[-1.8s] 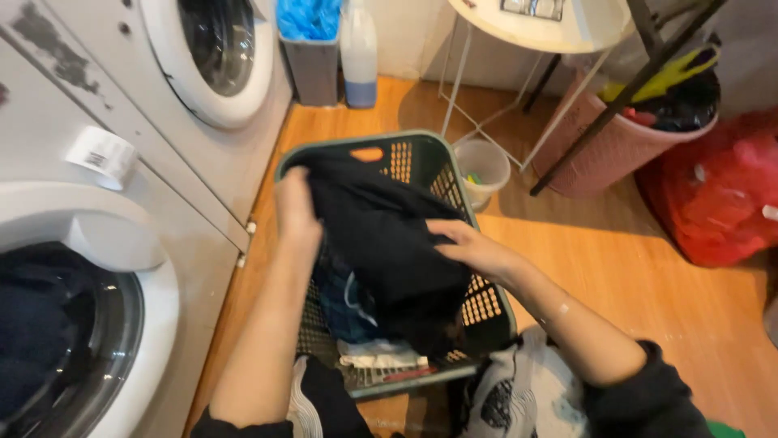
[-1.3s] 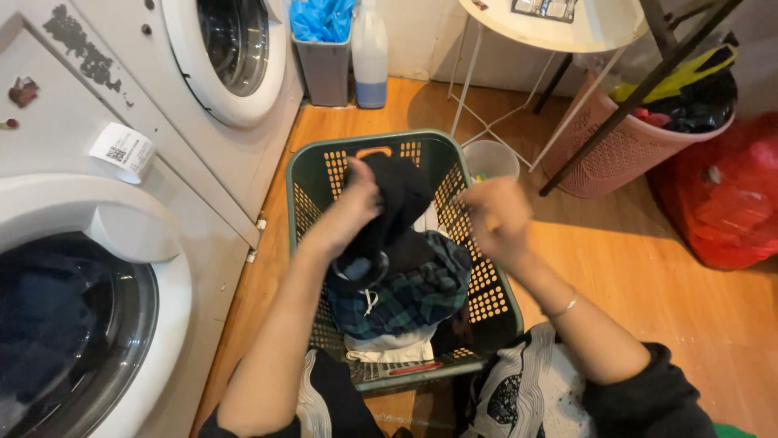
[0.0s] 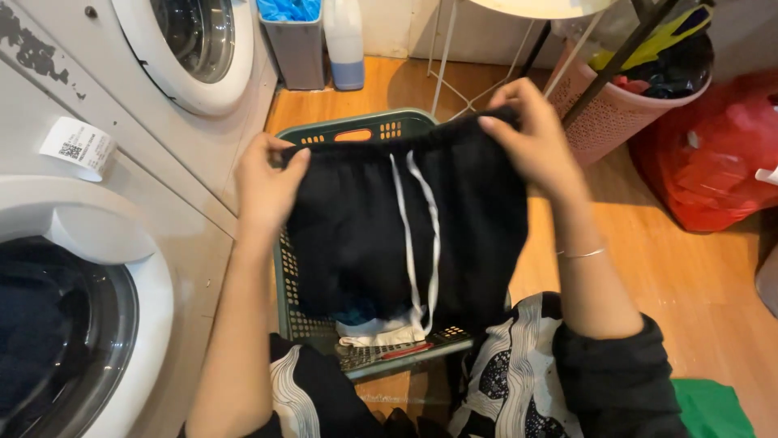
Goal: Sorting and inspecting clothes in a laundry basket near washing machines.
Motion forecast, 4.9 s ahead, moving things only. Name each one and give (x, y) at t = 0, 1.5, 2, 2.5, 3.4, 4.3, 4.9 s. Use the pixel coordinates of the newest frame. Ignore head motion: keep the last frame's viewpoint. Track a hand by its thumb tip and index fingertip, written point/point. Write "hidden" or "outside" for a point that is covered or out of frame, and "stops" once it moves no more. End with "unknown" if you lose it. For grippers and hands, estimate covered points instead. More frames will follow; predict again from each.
black drawstring shorts: (407, 225) hidden (475, 197) (360, 295) stops
green and navy plaid shirt: (359, 310) (355, 183) hidden hidden (415, 181) (421, 254) (397, 236)

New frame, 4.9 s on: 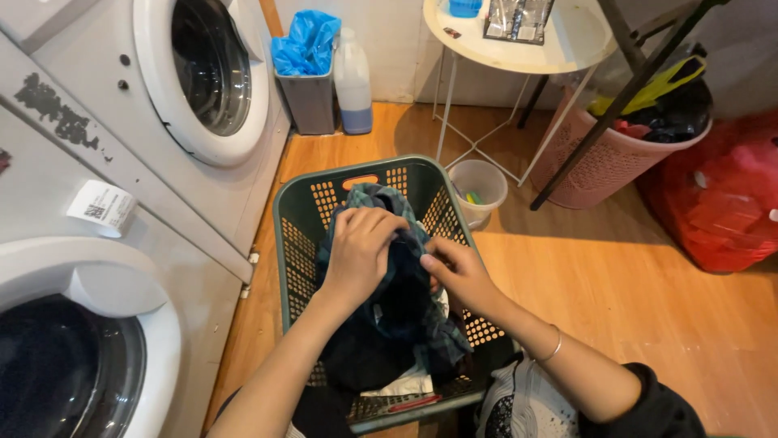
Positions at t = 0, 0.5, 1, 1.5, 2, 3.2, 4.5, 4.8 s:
green and navy plaid shirt: (401, 286) (401, 300) (404, 312) (408, 299) (412, 297) (414, 298) (391, 283) (410, 290)
left hand: (392, 238)/(402, 228) (415, 259)/(402, 238) (412, 268)/(402, 262) (407, 251)/(405, 249) (419, 261)/(407, 240) (414, 251)/(406, 254) (367, 217)/(368, 214) (420, 257)/(408, 259)
right hand: (420, 269)/(422, 271) (426, 254)/(429, 267) (427, 256)/(434, 259) (424, 256)/(426, 249) (427, 255)/(428, 246) (424, 259)/(423, 255) (431, 247)/(428, 257) (450, 226)/(439, 236)

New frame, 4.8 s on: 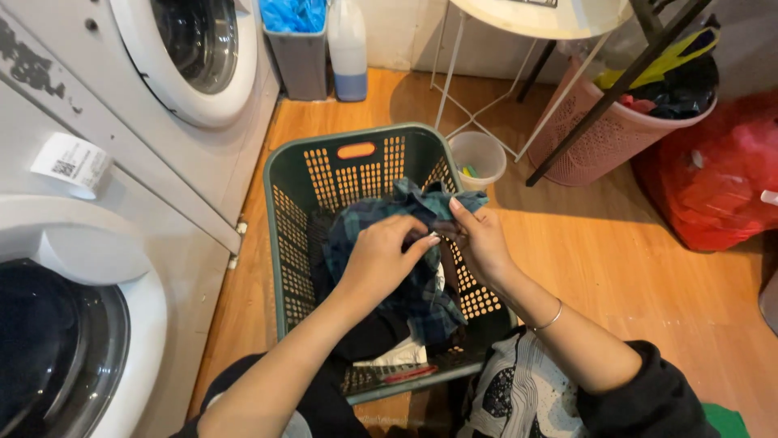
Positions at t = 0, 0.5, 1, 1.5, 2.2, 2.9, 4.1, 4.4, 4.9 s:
green and navy plaid shirt: (413, 268) (418, 267) (416, 269) (415, 271) (418, 268) (415, 260) (418, 233) (421, 272) (424, 275)
left hand: (427, 233)/(413, 235) (419, 223)/(409, 220) (409, 218)/(402, 215) (414, 235)/(406, 232) (417, 237)/(410, 233) (405, 215)/(399, 214) (465, 270)/(448, 233) (430, 230)/(421, 224) (422, 229)/(418, 219)
right hand: (456, 202)/(445, 212) (441, 217)/(448, 253) (435, 221)/(423, 243) (436, 220)/(432, 227) (430, 231)/(434, 239) (437, 222)/(438, 225) (477, 260)/(483, 264) (448, 229)/(454, 235) (437, 229)/(440, 239)

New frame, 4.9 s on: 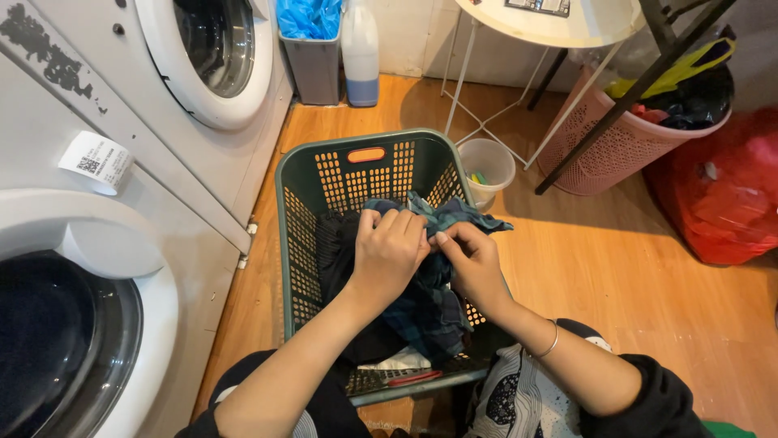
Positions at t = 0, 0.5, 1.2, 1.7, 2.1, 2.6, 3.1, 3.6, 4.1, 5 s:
green and navy plaid shirt: (428, 280) (420, 301) outside outside outside (455, 284) (400, 297) (406, 295) (410, 299) (416, 306)
left hand: (426, 235)/(423, 225) (443, 229)/(435, 225) unknown
right hand: (440, 236)/(444, 246) (460, 219)/(458, 245) unknown

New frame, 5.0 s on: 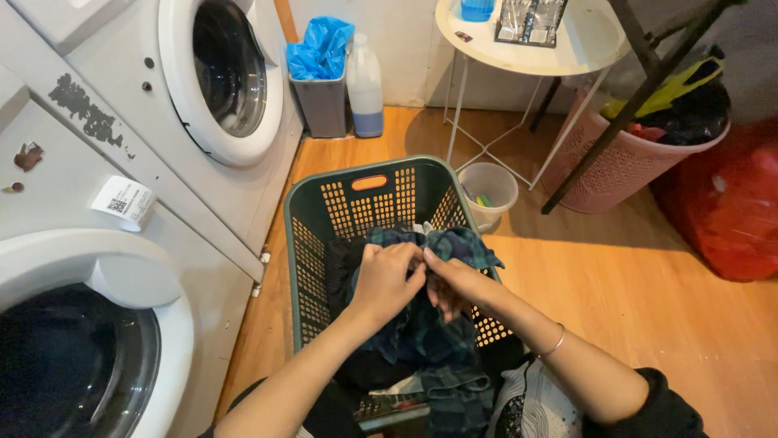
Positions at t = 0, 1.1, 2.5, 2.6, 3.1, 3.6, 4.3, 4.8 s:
green and navy plaid shirt: (425, 316) (433, 321) (429, 316) (431, 315) (436, 292) (436, 304) (440, 311) (439, 312)
left hand: (420, 266)/(414, 261) (426, 269)/(421, 268) (425, 263)/(414, 258) (429, 268)/(412, 257) (429, 252)/(433, 260) (426, 257)/(425, 267) (431, 276)/(433, 272) (417, 264)/(411, 259)
right hand: (430, 252)/(439, 301) (428, 264)/(448, 289) (442, 251)/(453, 263) (455, 237)/(455, 250) (504, 205)/(495, 210) (476, 223)/(463, 229) (458, 244)/(446, 247) (446, 245)/(446, 266)

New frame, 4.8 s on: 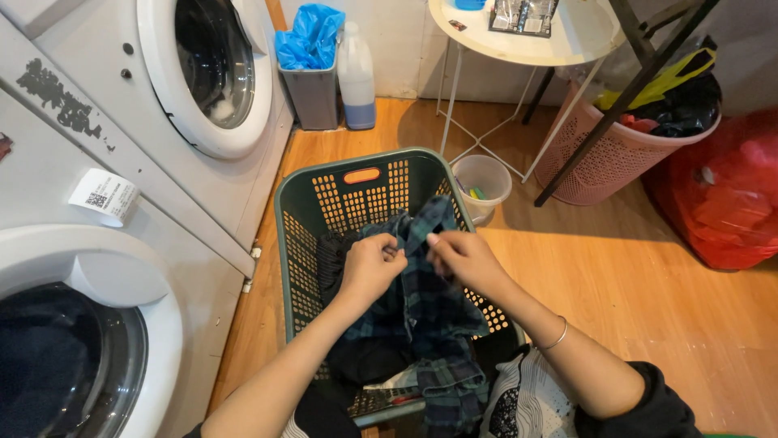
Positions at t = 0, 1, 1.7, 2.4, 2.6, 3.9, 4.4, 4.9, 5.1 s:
green and navy plaid shirt: (428, 304) (406, 289) (425, 302) (430, 299) (431, 301) (429, 300) (427, 296) (426, 285) (428, 286)
left hand: (405, 257)/(399, 252) outside (426, 243)/(421, 244) (423, 247)/(417, 247) (416, 246)/(410, 245) (422, 259)/(420, 266) (416, 249)/(418, 257) (402, 234)/(400, 245) (425, 249)/(420, 261)
right hand: (433, 237)/(433, 258) (423, 240)/(430, 268) (430, 239)/(435, 265) (431, 241)/(434, 259) (424, 249)/(426, 263) (427, 251)/(441, 253) (427, 242)/(430, 254) (459, 214)/(450, 219) (458, 214)/(449, 218)

